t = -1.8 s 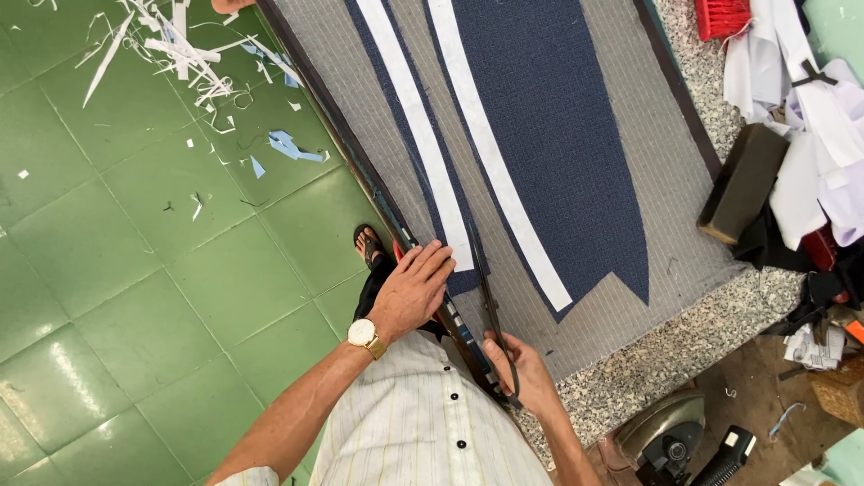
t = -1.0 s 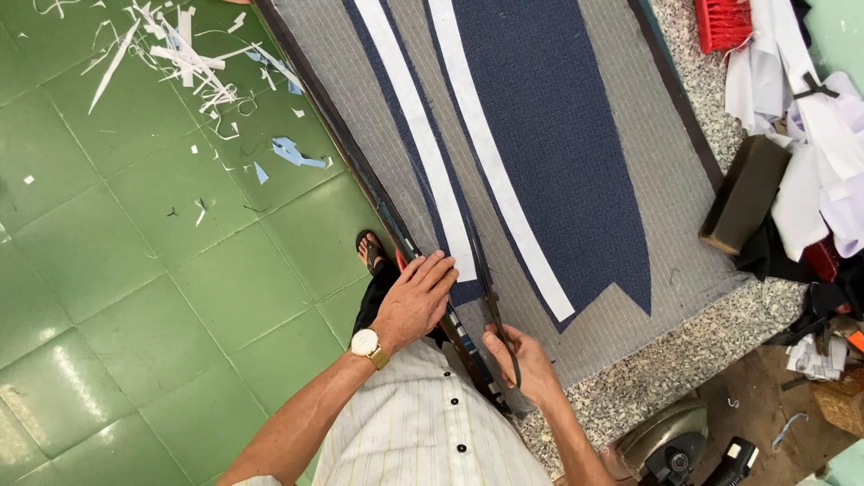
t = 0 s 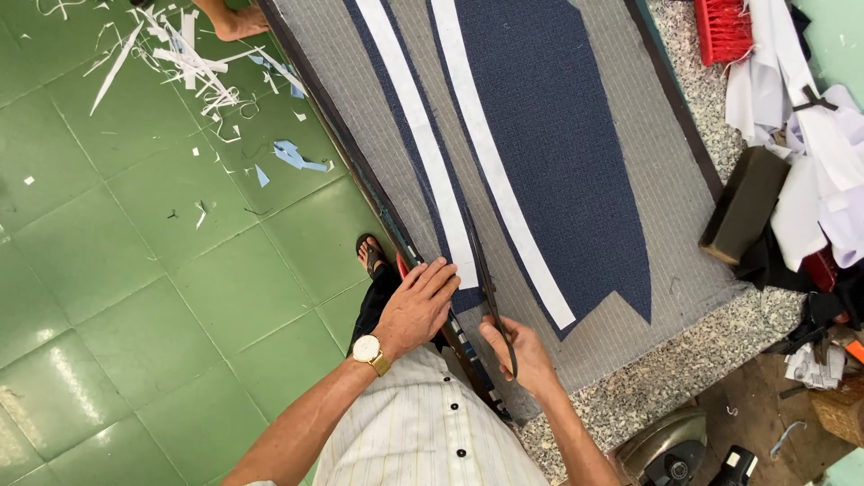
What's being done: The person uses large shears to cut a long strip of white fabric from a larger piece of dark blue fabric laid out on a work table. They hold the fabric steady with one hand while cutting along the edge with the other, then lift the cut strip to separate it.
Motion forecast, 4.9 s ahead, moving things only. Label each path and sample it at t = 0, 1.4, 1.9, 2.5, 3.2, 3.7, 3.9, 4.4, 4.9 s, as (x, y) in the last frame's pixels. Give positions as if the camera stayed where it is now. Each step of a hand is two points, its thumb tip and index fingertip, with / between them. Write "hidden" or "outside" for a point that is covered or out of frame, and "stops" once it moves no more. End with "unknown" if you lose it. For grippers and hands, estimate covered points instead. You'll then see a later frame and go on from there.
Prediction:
large black tailor's shears: (490, 294) (484, 268) (482, 265) (477, 252) (474, 241) (471, 226) (469, 222) (467, 214) (466, 207)
narrow navy fabric strip with white band: (424, 139) (418, 125) (417, 125) (418, 122) (415, 116) stops
right hand: (483, 327)/(485, 331) (473, 297)/(479, 306) (475, 293)/(479, 304) (469, 284)/(473, 293) (464, 264)/(469, 277) (460, 250)/(467, 264) (459, 247)/(466, 262) (456, 238)/(464, 258) (454, 233)/(457, 249)

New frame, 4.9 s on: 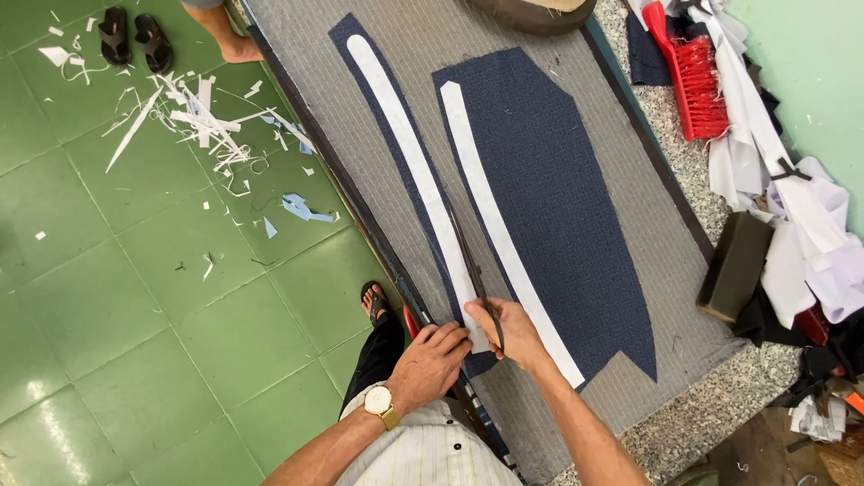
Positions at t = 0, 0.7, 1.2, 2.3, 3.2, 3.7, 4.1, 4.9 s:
large black tailor's shears: (477, 278) (471, 263) (468, 251) (459, 222) (487, 234) (484, 219) (474, 207) (453, 186)
left hand: (462, 360)/(471, 345) (463, 353)/(471, 345) (462, 353)/(469, 346) (464, 352)/(469, 346) (458, 249)/(431, 247) (449, 210)/(429, 209) (446, 205)/(428, 205) (438, 203)/(433, 206)
right hand: (467, 304)/(469, 317) (461, 289)/(464, 303) (455, 276)/(462, 291) (452, 247)/(456, 262) (487, 270)/(485, 264) (485, 254)/(483, 247) (477, 242)/(475, 239) (455, 210)/(449, 220)

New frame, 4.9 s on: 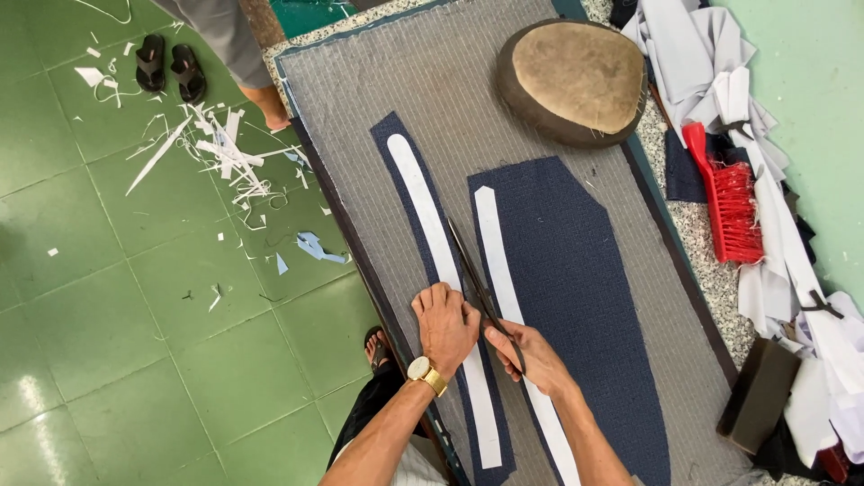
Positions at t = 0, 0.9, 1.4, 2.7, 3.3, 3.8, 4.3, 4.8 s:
large black tailor's shears: (483, 297) (464, 274) (465, 270) (451, 235) (447, 225) (445, 216) (441, 207) (501, 214)
right hand: (485, 329)/(475, 327) (460, 302)/(464, 306) (460, 296)/(462, 311) (442, 257)/(464, 283) (436, 247)/(463, 270) (434, 241)/(454, 263) (429, 230)/(455, 254) (488, 253)/(490, 252)

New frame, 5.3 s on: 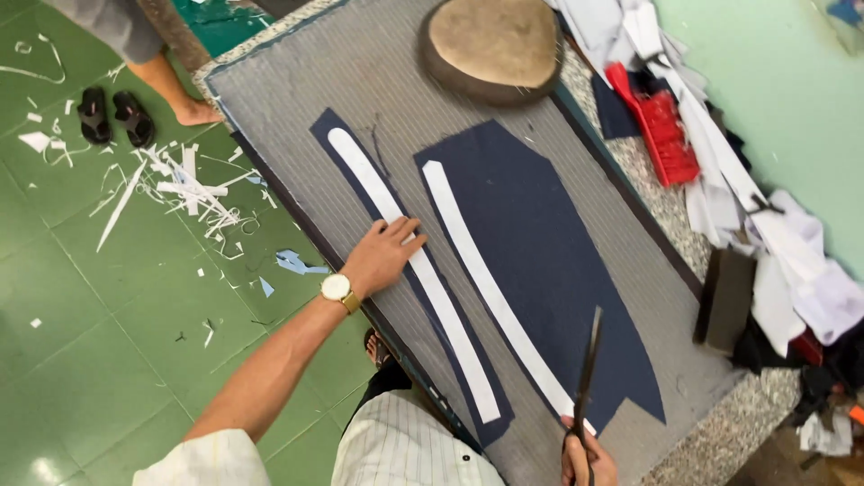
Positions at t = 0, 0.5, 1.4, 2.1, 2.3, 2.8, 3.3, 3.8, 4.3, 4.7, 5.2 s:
large black tailor's shears: (585, 392) (588, 436) outside outside outside outside outside outside outside outside outside
narrow navy fabric strip with white band: (423, 267) (406, 254) (579, 305) (693, 254) stops
wide navy fabric piece with white band: (543, 275) (543, 275) (543, 275) (518, 262) (516, 263) (496, 275) (497, 289) (503, 290) (502, 297) stops
left hand: (399, 255)/(425, 237) (410, 249)/(415, 245) (680, 347)/(645, 332) (567, 449)/(591, 412) (564, 454)/(583, 415) (545, 474)/(561, 429) (542, 467)/(543, 429) (539, 469)/(540, 441) stops
right hand: (568, 431)/(561, 419) (578, 480)/(567, 463) outside outside outside outside outside outside outside outside outside

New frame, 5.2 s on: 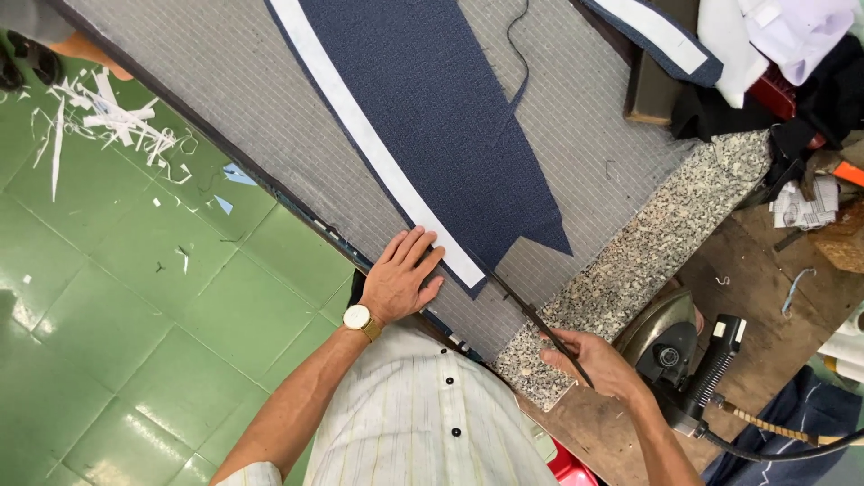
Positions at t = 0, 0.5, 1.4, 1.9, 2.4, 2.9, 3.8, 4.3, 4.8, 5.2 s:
large black tailor's shears: (531, 313) (522, 304) (495, 280) (485, 269) (467, 250) (454, 234) (433, 205) (421, 191) (409, 179) (399, 165)
wide navy fabric piece with white band: (412, 132) (406, 116) (401, 114) (400, 111) (398, 112) (403, 103) (406, 98) stops
left hand: (444, 278)/(444, 249) (441, 275)/(443, 249) (430, 269)/(436, 249) (429, 269)/(435, 248) (429, 268)/(435, 246) (365, 158)/(366, 139) (360, 160)/(363, 137) stops
right hand: (541, 357)/(539, 337) (531, 345)/(534, 332) (503, 320)/(509, 310) (491, 309)/(497, 302) (474, 288)/(480, 282) (455, 269)/(465, 262) (432, 238)/(441, 239) (417, 219)/(428, 226) (407, 208)/(417, 217) (396, 195)/(405, 207)

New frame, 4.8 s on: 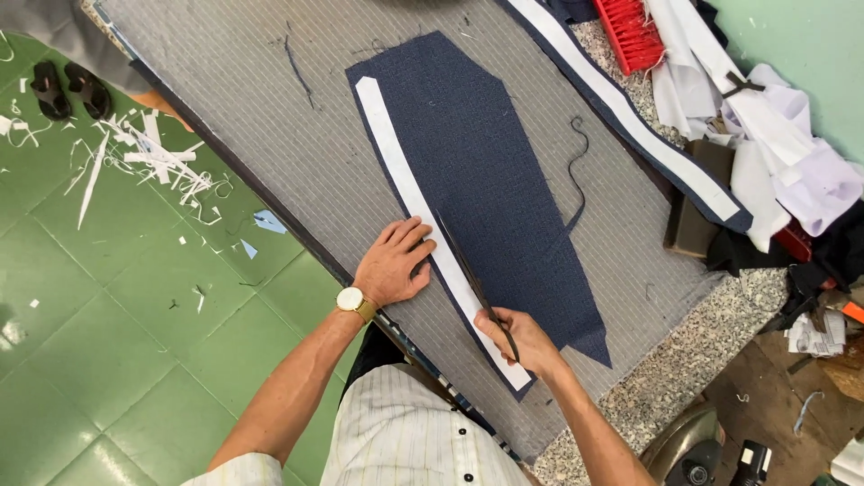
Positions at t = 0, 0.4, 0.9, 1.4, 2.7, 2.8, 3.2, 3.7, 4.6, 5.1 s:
large black tailor's shears: (477, 289) (468, 274) (460, 258) (458, 251) (437, 216) (437, 216) (430, 202) (428, 195) (423, 184) (413, 171)
left hand: (431, 266)/(436, 244) (431, 266)/(435, 245) (398, 193)/(399, 174) (391, 199)/(396, 172) stops
right hand: (476, 319)/(479, 323) (466, 304)/(468, 311) (456, 287)/(464, 294) (452, 278)/(459, 287) (430, 245)/(438, 256) (430, 243)/(438, 256) (422, 225)/(430, 241) (422, 219)/(429, 234) (415, 207)/(423, 225) (407, 193)/(413, 213)

